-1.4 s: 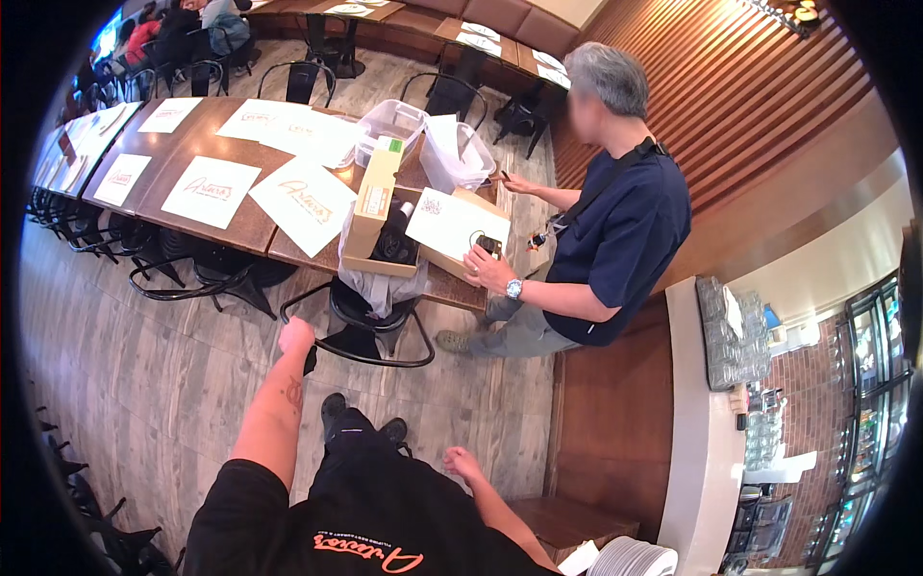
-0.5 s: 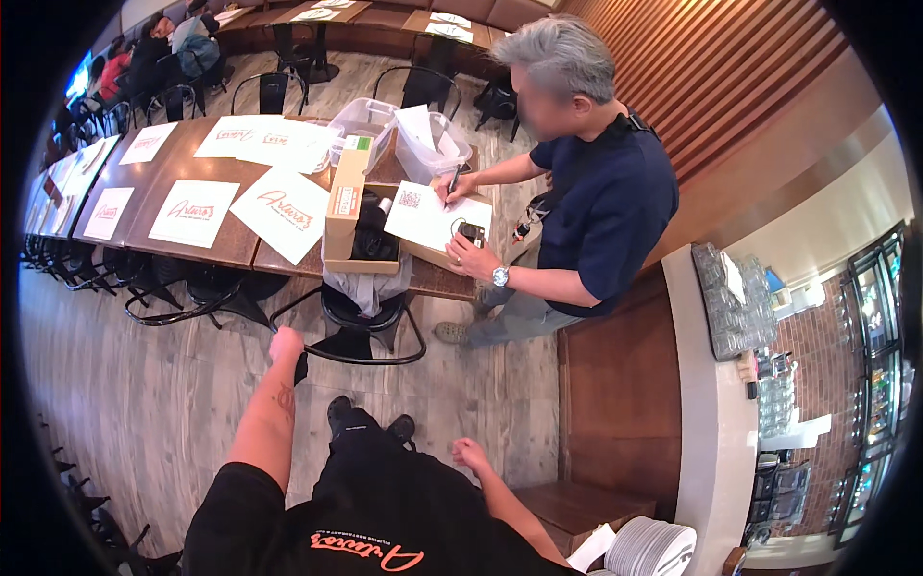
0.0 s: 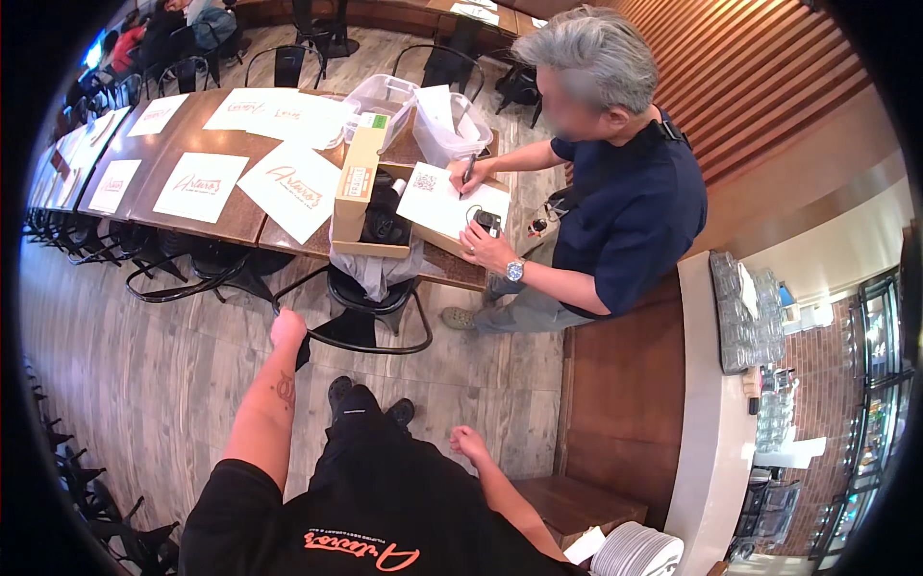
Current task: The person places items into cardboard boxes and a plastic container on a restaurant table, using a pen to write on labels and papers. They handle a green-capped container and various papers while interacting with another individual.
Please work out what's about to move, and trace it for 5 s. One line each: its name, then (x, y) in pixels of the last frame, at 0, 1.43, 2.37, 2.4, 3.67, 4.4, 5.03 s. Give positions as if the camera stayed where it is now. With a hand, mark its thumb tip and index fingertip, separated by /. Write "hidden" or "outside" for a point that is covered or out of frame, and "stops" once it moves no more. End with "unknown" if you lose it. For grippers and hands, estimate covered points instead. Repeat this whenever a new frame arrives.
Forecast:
black cloth: (303, 353) (312, 364) (332, 359) stops
left hand: (293, 312)/(290, 311) (300, 319)/(294, 313) (314, 324)/(301, 317) stops
right hand: (453, 425)/(451, 427) (446, 399)/(444, 403) (508, 403)/(504, 407) (508, 403)/(505, 406) (492, 394)/(488, 397) stops

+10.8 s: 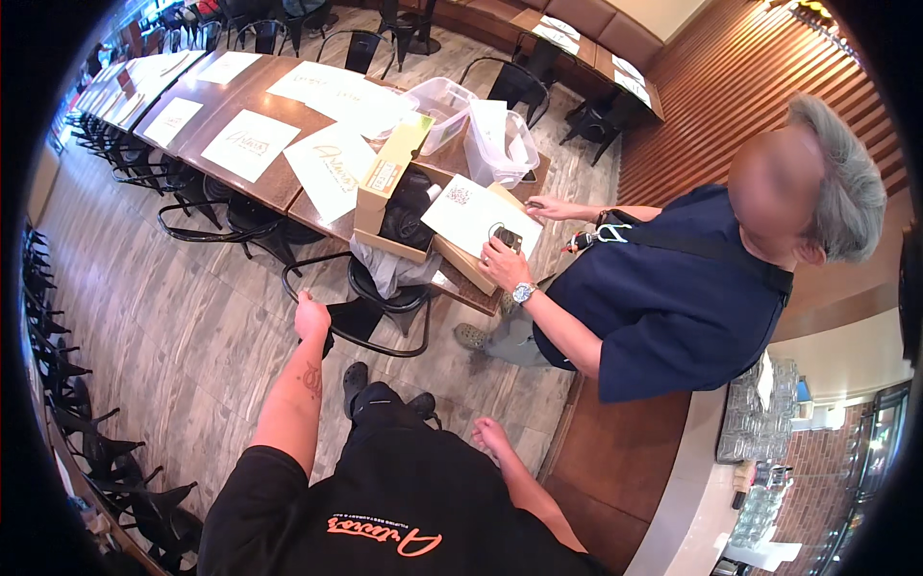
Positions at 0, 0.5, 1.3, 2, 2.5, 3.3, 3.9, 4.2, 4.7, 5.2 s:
black cloth: (327, 343) (328, 344) (329, 342) (329, 340) (318, 354) (268, 446) (286, 451) (283, 450) (269, 441) (271, 444)
left hand: (314, 301)/(310, 294) (316, 301)/(310, 293) (316, 300)/(310, 292) (324, 296)/(317, 290) (334, 307)/(327, 298) (263, 418)/(264, 419) (283, 425)/(284, 424) (281, 427)/(282, 426) (280, 417)/(285, 411) (284, 423)/(289, 417)
right hand: (477, 416)/(473, 418) (476, 417)/(473, 420) (478, 416)/(475, 419) (460, 411)/(457, 414) (437, 423)/(435, 425) (378, 424)/(379, 423) (364, 407)/(366, 409) (373, 420)/(374, 422) (375, 431)/(370, 431) (385, 433)/(377, 435)

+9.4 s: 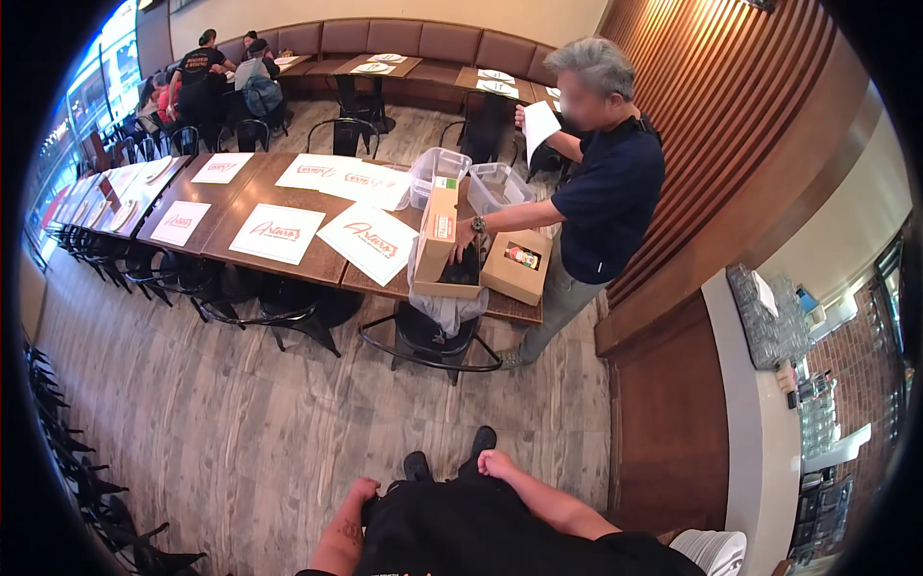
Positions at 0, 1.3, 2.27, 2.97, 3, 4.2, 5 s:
black cloth: (369, 508) (366, 504) (368, 497) hidden hidden (276, 346) hidden
left hand: (380, 481)/(378, 479) (378, 474)/(377, 475) (376, 481)/(379, 474) (345, 445)/(343, 440) (342, 440)/(340, 436) (282, 310)/(284, 312) (279, 346)/(283, 349)
right hand: (485, 457)/(478, 461) (483, 458)/(477, 462) (485, 428)/(479, 429) (462, 288)/(452, 288) (459, 285)/(449, 286) (462, 207)/(455, 207) (490, 209)/(474, 205)

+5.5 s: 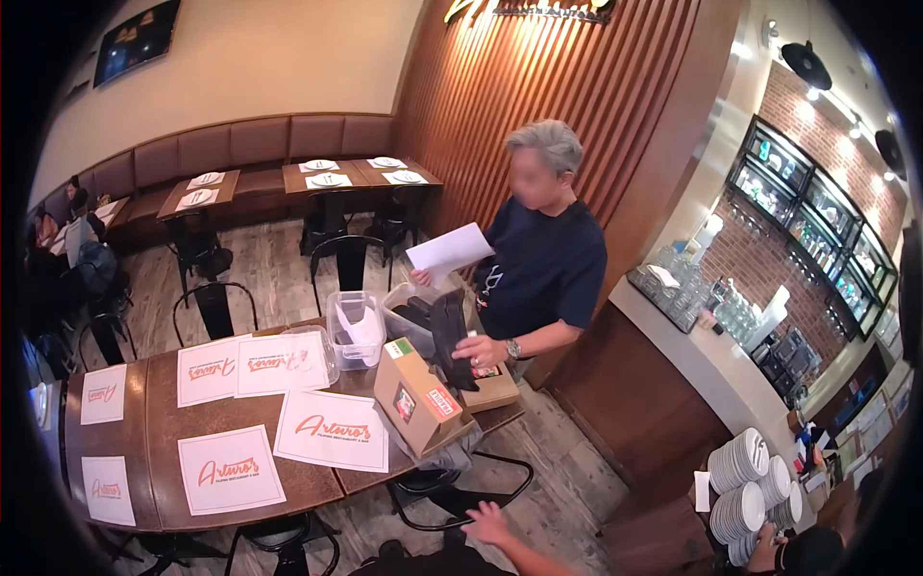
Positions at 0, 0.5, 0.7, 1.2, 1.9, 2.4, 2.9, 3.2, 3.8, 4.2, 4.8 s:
left hand: outside outside outside outside outside outside outside (327, 573)/(318, 571) (329, 572)/(319, 569) outside outside
right hand: (463, 521)/(470, 503) (409, 469)/(407, 489) (425, 349)/(420, 387) (506, 546)/(509, 550) (502, 553)/(502, 557) (475, 528)/(482, 509) unknown

